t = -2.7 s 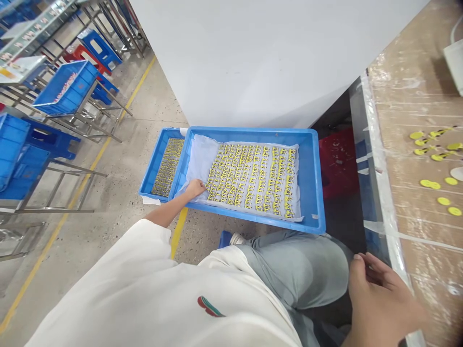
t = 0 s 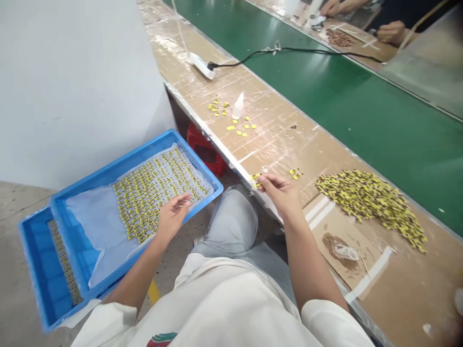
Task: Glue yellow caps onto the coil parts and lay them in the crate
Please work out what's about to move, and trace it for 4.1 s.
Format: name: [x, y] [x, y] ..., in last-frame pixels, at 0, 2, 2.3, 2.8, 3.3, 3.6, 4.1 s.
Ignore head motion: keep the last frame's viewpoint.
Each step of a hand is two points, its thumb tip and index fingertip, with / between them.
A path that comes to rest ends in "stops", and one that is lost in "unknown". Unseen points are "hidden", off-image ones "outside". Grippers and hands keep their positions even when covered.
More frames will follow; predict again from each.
small yellow capped coil part: [257, 180] [141, 230] [127, 238] [128, 244] stops
right hand: [261, 178]/[260, 177] [140, 233]/[142, 228] [125, 239]/[132, 231] [146, 236]/[144, 234] [152, 234]/[150, 232] [154, 233]/[152, 232] [157, 233]/[154, 232]

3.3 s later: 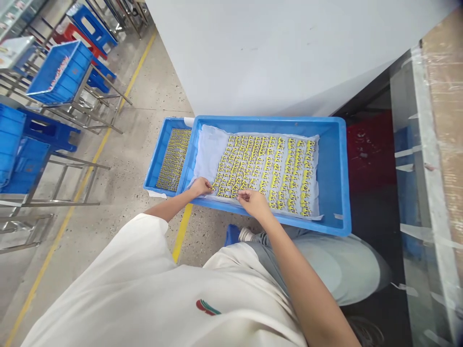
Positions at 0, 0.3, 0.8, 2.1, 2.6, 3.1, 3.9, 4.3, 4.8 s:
small yellow capped coil part: hidden hidden hidden hidden outside outside [442, 256] [275, 193] [213, 184]
left hand: [213, 190]/[211, 189] [213, 190]/[211, 188] [213, 190]/[210, 187] [215, 189]/[210, 188] [248, 188]/[242, 188] [330, 227]/[318, 225] [344, 236]/[346, 217] [275, 201]/[276, 191] [214, 187]/[212, 184]
right hand: [239, 199]/[238, 195] [241, 200]/[239, 196] [242, 201]/[240, 198] [252, 206]/[249, 201] outside outside [454, 264]/[439, 251] [279, 198]/[278, 189] [246, 190]/[247, 187]

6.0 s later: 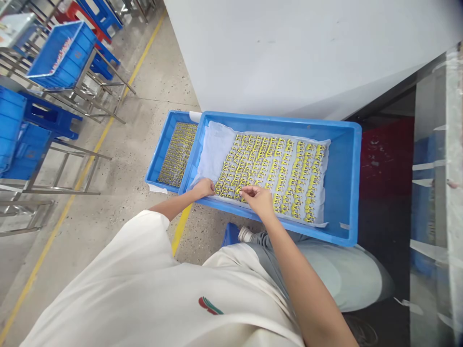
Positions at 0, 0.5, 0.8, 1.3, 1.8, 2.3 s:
small yellow capped coil part: [241, 191] [231, 189] [219, 190] [215, 193] hidden hidden
right hand: [241, 192]/[242, 190] [232, 192]/[231, 190] [220, 192]/[217, 192] [217, 195]/[215, 193] [235, 192]/[234, 189] [263, 204]/[261, 200]

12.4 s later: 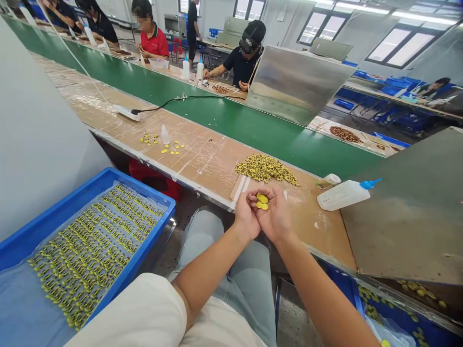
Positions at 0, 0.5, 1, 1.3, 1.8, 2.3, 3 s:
handful of yellow caps: [262, 201] [244, 200] [251, 198] [248, 206] [239, 204] [242, 206] [251, 212]
left hand: [250, 191]/[253, 191] [244, 187]/[249, 182] [246, 183]/[253, 188] [245, 191]/[247, 196] [237, 192]/[238, 197] [239, 194]/[241, 197] [263, 205]/[263, 202]
right hand: [275, 185]/[262, 190] [263, 197]/[258, 188] [256, 211]/[255, 199] [253, 216]/[252, 206] [245, 215]/[241, 214] [258, 213]/[254, 202] [273, 213]/[277, 206]

